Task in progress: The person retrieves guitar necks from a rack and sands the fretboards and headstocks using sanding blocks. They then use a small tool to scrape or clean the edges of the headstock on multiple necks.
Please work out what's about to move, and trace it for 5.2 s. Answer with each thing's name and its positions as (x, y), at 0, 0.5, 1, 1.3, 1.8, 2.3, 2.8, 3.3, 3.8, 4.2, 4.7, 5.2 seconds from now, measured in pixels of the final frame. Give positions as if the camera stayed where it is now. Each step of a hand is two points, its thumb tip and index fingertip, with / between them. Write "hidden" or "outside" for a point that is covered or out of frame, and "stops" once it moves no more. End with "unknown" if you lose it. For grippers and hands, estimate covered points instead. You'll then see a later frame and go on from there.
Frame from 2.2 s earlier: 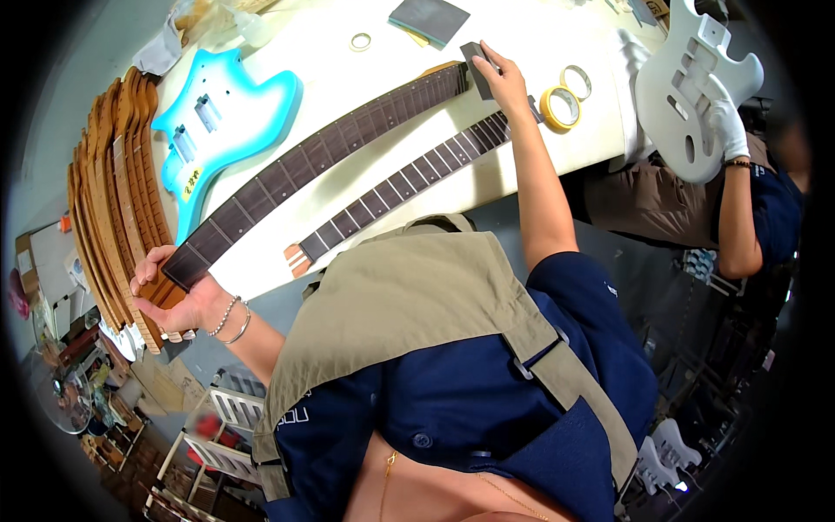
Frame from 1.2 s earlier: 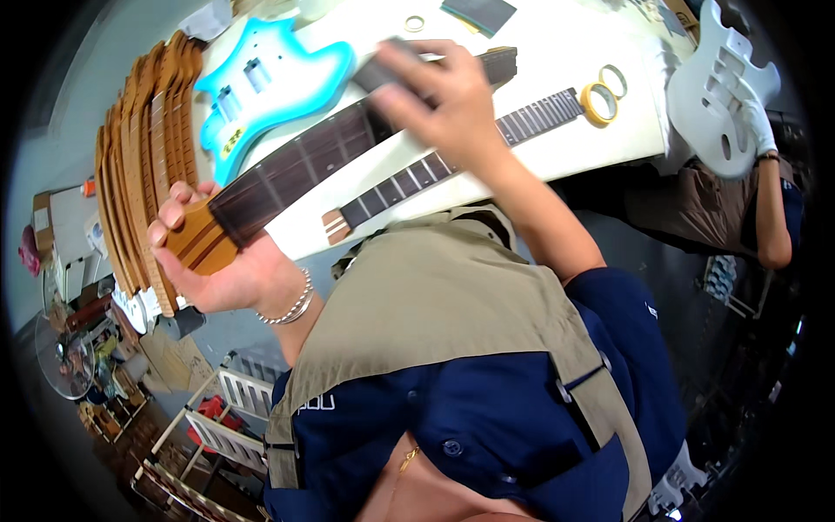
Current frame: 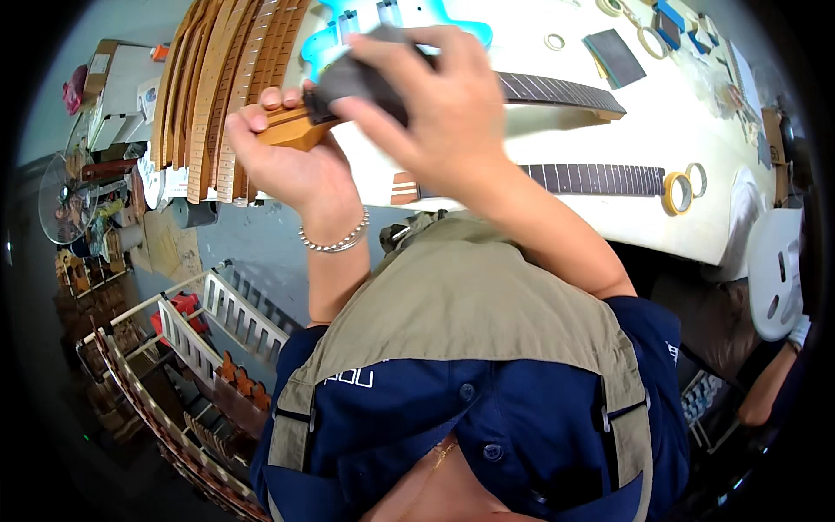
wooden guitar neck with dark fretboard: (506, 89) (436, 92) (484, 95) (404, 115) (385, 140) (379, 160) (417, 148) (489, 124) (495, 130) (463, 112) (439, 124) (389, 139)
dark sanding block with blue sides: (372, 78) (574, 111) (564, 94) (447, 87) (415, 117) (397, 130) (434, 105) (558, 85) (616, 103) (653, 117) stops
left hand: (235, 115)/(260, 128) (236, 113)/(267, 139) (218, 126)/(262, 154) (242, 146)/(282, 164) (285, 155)/(317, 172) (285, 175)/(312, 191) (270, 182)/(303, 195) (236, 173)/(266, 196) (241, 161)/(259, 189) (244, 142)/(250, 158) (171, 194)/(178, 165) (146, 217)/(143, 174)
right hand: (362, 104)/(376, 47) (565, 99)/(578, 76) (557, 82)/(567, 68) (456, 89)/(477, 63) (398, 117)/(428, 90) (388, 135)/(413, 104) (430, 120)/(452, 95) (544, 100)/(551, 86) (594, 108)/(603, 98) (592, 134)/(604, 92) (573, 150)/(580, 123) (574, 165)/(580, 142)

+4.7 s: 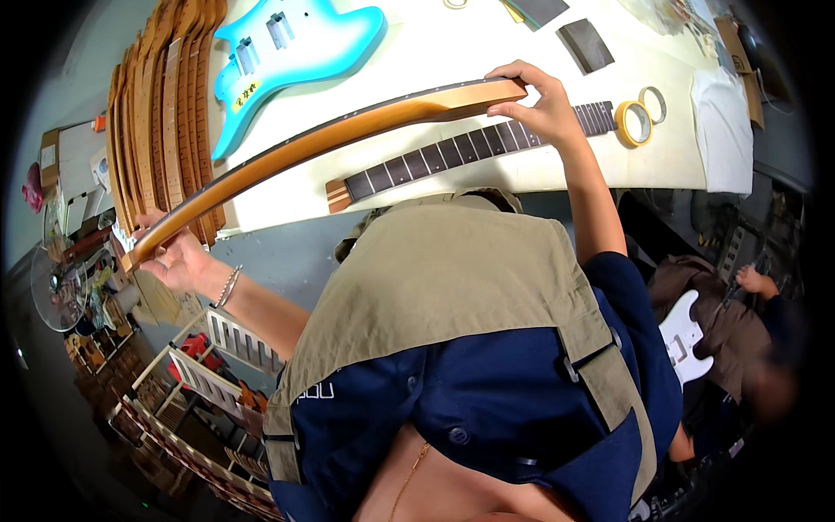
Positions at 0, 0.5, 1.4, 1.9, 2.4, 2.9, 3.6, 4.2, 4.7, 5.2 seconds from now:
wooden guitar neck with dark fretboard: (337, 133) (284, 172) (243, 163) (247, 185) (246, 158) (312, 156) (318, 168) (306, 167) (247, 150) (254, 110)
left hand: (139, 269)/(136, 242) (121, 303)/(107, 270) (112, 290)/(91, 238) (120, 314)/(87, 297) (102, 276)/(89, 225) (112, 260)/(107, 224) (112, 271)/(114, 237) (110, 280)/(108, 246) (106, 261)/(101, 199) (77, 275)/(69, 194)
right hand: (491, 111)/(492, 80) (502, 123)/(503, 98) (505, 119)/(501, 94) (497, 125)/(494, 99) (502, 100)/(490, 93) (482, 85)/(459, 101) (473, 99)/(449, 135) (482, 95)/(464, 128) (513, 85)/(496, 104) (498, 73)/(473, 79)

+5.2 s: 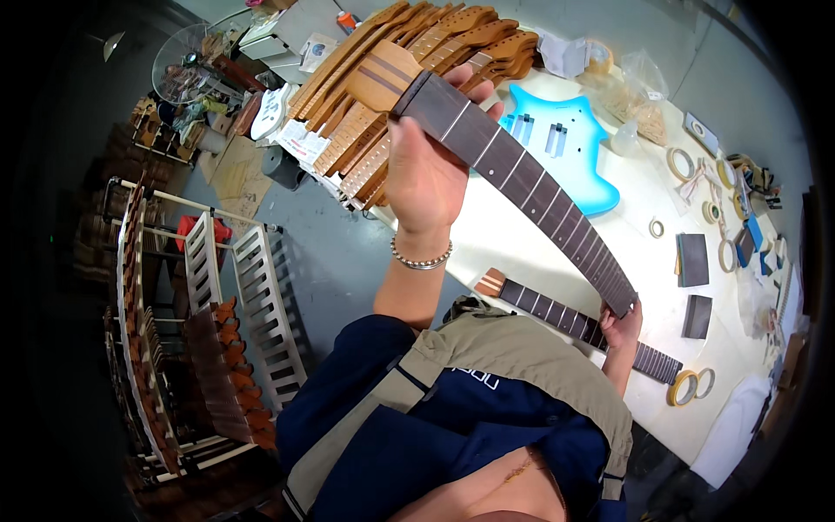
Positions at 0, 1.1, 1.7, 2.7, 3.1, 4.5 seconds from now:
wooden guitar neck with dark fretboard: (528, 187) (525, 193) (559, 231) (544, 234) (546, 264) (539, 332)
left hand: (394, 119)/(443, 71) (456, 108)/(401, 57) (417, 97)/(383, 81) (397, 126)/(381, 117) (441, 181)/(431, 175) (453, 214)/(445, 215)

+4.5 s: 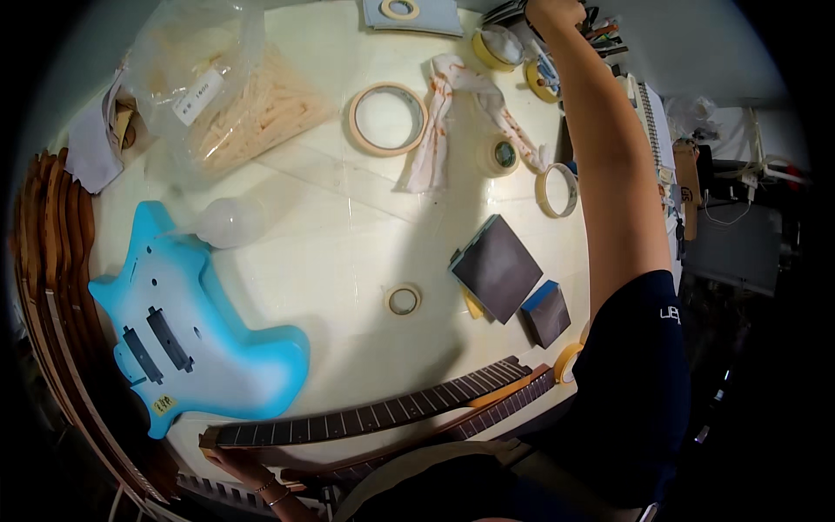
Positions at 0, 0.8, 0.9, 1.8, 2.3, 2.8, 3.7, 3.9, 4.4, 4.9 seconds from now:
wooden guitar neck with dark fretboard: (372, 418) (333, 395) (333, 395) (333, 395) (333, 395) (333, 395) (333, 395) (333, 395) (333, 395) (279, 377)
marker pen with black cap: hidden (334, 464) (330, 475) (293, 488) (256, 485) (256, 490) (265, 496) (268, 496) (257, 482) (221, 458)
small scraper knife with yellow handle: (472, 305) (472, 305) (472, 305) hidden hidden (359, 387) (267, 495) (271, 493) (273, 485) (234, 434)
left hand: (208, 442)/(205, 433) (285, 466)/(233, 460) (302, 465)/(255, 457) (299, 489)/(292, 479) (258, 487)/(255, 475) (258, 496)/(258, 481) (269, 502)/(269, 489) (274, 502)/(271, 490) (271, 489)/(262, 478) (230, 446)/(198, 431)
right hand: (540, 7)/(546, 5) (358, 463)/(352, 447) (353, 473)/(346, 458) (481, 234)/(498, 229) (485, 224)/(502, 216) (333, 384)/(335, 364) (268, 495)/(273, 492) (273, 494)/(276, 491) (258, 481)/(274, 479) (248, 434)/(225, 433)

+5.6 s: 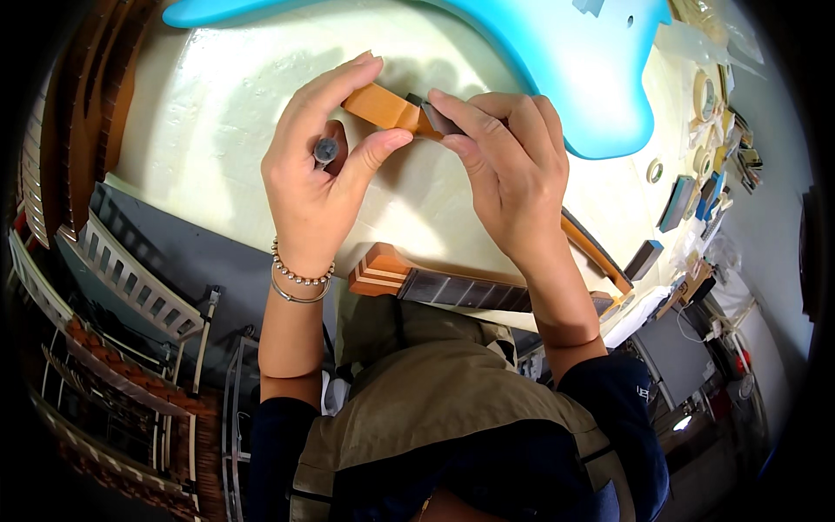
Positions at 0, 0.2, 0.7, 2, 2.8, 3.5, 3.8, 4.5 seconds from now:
wooden guitar neck with dark fretboard: (450, 128) (494, 131) (494, 131) (448, 138) (449, 138) (514, 177) (516, 176) (495, 158)
small scraper knife with yellow handle: (444, 120) (441, 119) (438, 120) (442, 124) (443, 126) (443, 100) (440, 107) (464, 119)
right hand: (448, 140)/(449, 98) (449, 138)/(445, 100) (456, 140)/(442, 104) (460, 142)/(445, 105) (462, 143)/(449, 107) (484, 99)/(440, 77) (482, 110)/(465, 80) (471, 131)/(467, 103)

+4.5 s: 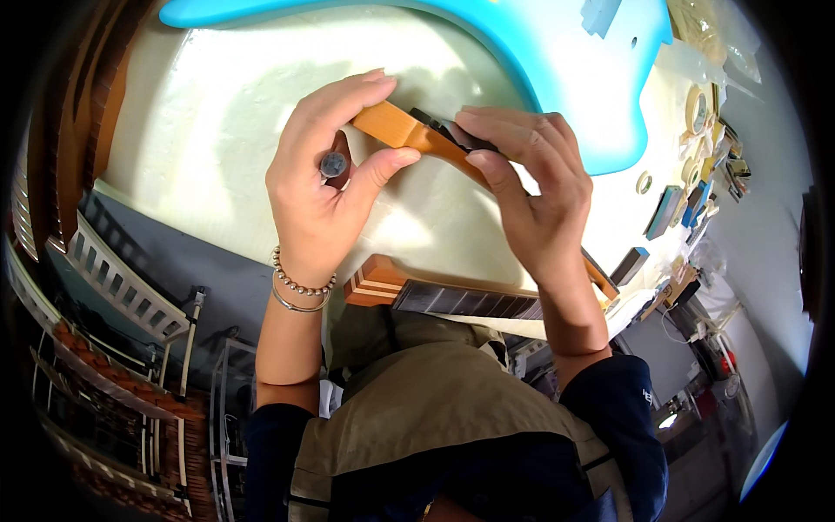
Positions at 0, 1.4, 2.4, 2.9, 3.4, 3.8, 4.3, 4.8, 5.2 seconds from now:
wooden guitar neck with dark fretboard: (489, 170) hidden (445, 139) (444, 138) (445, 140) (498, 168) (544, 226) (545, 208) (599, 264)
marker pen with black cap: (333, 166) hidden (330, 168) (330, 167) (329, 167) (327, 162) (306, 156) (280, 210) (539, 300)
small scraper knife with yellow handle: (467, 137) (436, 140) (438, 143) (439, 143) (439, 145) (491, 172) (657, 170) stops
right hand: (473, 149)/(471, 122) (451, 157)/(453, 122) (455, 158)/(454, 125) (459, 159)/(455, 126) (460, 159)/(455, 125) (506, 174)/(513, 147) (606, 224)/(636, 202) (553, 228)/(562, 203) (529, 310)/(543, 285)

